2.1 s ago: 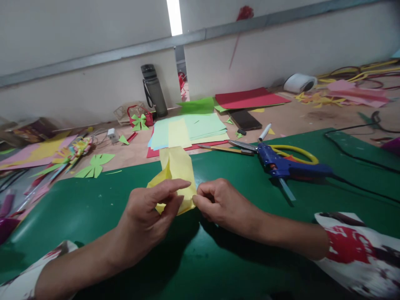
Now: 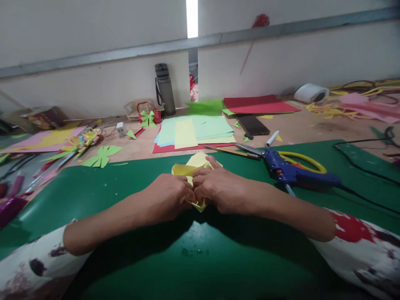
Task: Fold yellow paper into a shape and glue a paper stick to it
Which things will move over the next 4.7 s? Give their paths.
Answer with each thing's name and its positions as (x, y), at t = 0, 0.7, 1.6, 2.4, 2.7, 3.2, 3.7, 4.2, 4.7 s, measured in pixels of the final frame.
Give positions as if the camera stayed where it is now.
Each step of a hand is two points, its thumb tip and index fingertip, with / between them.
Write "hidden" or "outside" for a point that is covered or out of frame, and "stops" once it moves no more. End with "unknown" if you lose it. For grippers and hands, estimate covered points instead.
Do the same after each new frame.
left hand: (197, 202)/(194, 212) (192, 199)/(188, 210) (197, 202)/(194, 212) (201, 206)/(198, 213) (202, 206)/(196, 214) (198, 204)/(200, 211) (197, 197)/(191, 207) (195, 195)/(190, 205) (200, 204)/(198, 213)
right hand: (215, 197)/(207, 207) (215, 198)/(210, 209) (218, 198)/(211, 209) (215, 201)/(211, 211) (205, 206)/(213, 213) (222, 197)/(214, 206) (206, 185)/(200, 193) (209, 197)/(194, 183) (207, 196)/(205, 198)

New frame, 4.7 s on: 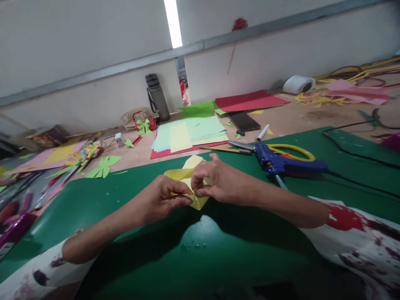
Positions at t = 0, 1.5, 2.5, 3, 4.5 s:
folded yellow paper: (189, 180) (189, 181) (186, 175) (187, 172) (187, 168)
left hand: (193, 202)/(192, 210) (194, 206)/(195, 213) (198, 200)/(206, 204) (195, 193)/(197, 196) (194, 187)/(183, 205)
right hand: (200, 193)/(198, 195) (202, 198)/(207, 204) (198, 190)/(198, 195) (203, 169)/(201, 168) (202, 164)/(205, 155)

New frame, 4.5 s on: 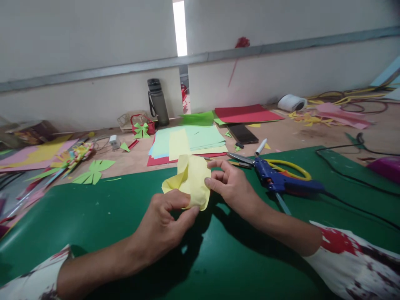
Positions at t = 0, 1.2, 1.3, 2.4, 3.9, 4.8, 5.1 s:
folded yellow paper: (189, 183) (190, 171) (190, 171) (191, 166) (183, 170) (188, 183) (188, 187)
left hand: (197, 205)/(185, 226) (201, 192)/(208, 195) (201, 191)/(208, 193) (196, 185)/(202, 187) (197, 189)/(199, 196) (169, 205)/(166, 199) (169, 213)/(166, 201)
right hand: (205, 179)/(207, 169) (206, 195)/(205, 190) (205, 194)/(206, 192) (209, 173)/(212, 183) (204, 193)/(202, 194) (209, 193)/(215, 203) (207, 197)/(213, 205)

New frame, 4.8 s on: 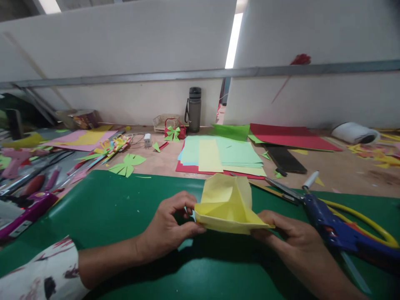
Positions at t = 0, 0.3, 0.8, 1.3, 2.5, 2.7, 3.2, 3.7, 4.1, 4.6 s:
folded yellow paper: (227, 207) (227, 211) (225, 215) (220, 211) (227, 203) (227, 203) (224, 212) (225, 220) (221, 228) (222, 228)
left hand: (205, 228)/(202, 218) (206, 237)/(204, 222) (206, 235)/(199, 228) (202, 222)/(195, 229) (205, 215)/(198, 219) (206, 216)/(196, 220) (209, 218)/(201, 223) (213, 221)/(201, 231) (207, 232)/(190, 233) (206, 226)/(206, 215)
right hand: (252, 226)/(257, 240) (250, 231)/(254, 242) (248, 231)/(257, 245) (249, 233)/(251, 239) (247, 222)/(248, 228) (247, 223)/(253, 231) (246, 226)/(249, 232) (245, 227)/(258, 245) (241, 225)/(252, 239) (241, 225)/(233, 209)

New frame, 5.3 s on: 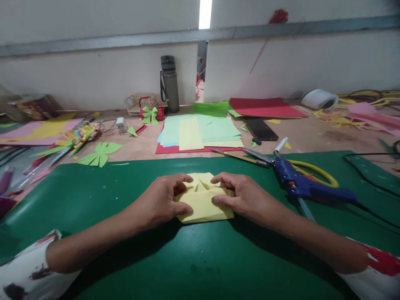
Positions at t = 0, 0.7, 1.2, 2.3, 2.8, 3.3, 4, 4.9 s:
left hand: (192, 209)/(194, 183) (194, 210)/(193, 208) (196, 211)/(198, 202) (198, 212)/(196, 184) (188, 208)/(191, 187) (188, 202)/(189, 186) (186, 206)/(189, 191) (222, 283)/(202, 216)
right hand: (215, 196)/(211, 186) (216, 199)/(207, 184) (215, 197)/(208, 185) (201, 173)/(194, 174) (194, 184)/(189, 185) (196, 186)/(189, 188) (199, 203)/(182, 188) (197, 200)/(182, 191)

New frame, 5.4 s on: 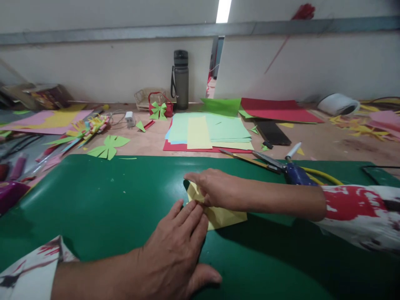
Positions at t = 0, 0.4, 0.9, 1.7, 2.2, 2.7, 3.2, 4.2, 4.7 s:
left hand: (223, 285)/(208, 219) (233, 291)/(214, 216) (215, 216)/(206, 218) (210, 208)/(209, 199) (210, 210)/(208, 203) (220, 229)/(213, 213) (219, 236)/(209, 218) (216, 235)/(214, 208) (214, 231)/(214, 206)
right hand: (204, 198)/(186, 184) (207, 200)/(188, 172) (213, 177)/(210, 183) (218, 190)/(211, 187) (222, 203)/(218, 200) (225, 200)/(221, 199) (222, 211)/(215, 197) (221, 205)/(219, 204) (224, 199)/(225, 193)

